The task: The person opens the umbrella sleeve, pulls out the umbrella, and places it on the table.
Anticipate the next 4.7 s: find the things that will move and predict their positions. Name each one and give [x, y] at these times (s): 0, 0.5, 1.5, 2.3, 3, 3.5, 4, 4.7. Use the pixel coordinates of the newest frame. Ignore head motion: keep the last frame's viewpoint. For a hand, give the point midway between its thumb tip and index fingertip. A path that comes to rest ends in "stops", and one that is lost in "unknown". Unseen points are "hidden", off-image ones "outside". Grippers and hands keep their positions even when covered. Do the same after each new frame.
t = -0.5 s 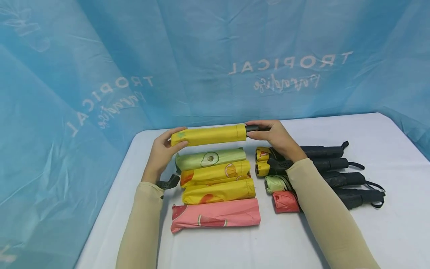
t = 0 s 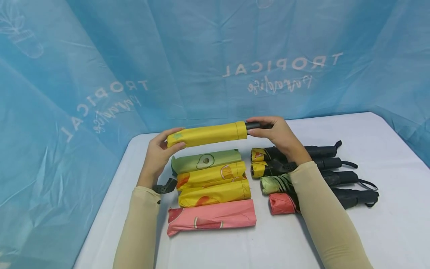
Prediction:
yellow umbrella sleeve with pineapple print: [207, 134] [208, 134] [204, 133] [204, 135] [202, 136] [198, 137] [194, 138] [193, 139]
black folded umbrella: [248, 128] [250, 125] [250, 123] [255, 122] [259, 121] [261, 122] [263, 122] [268, 122]
left hand: [179, 137] [179, 136] [176, 137] [175, 137] [173, 137] [169, 137] [166, 138] [164, 138]
right hand: [244, 126] [247, 124] [257, 119] [266, 116] [273, 114] [277, 113] [285, 111] [298, 110]

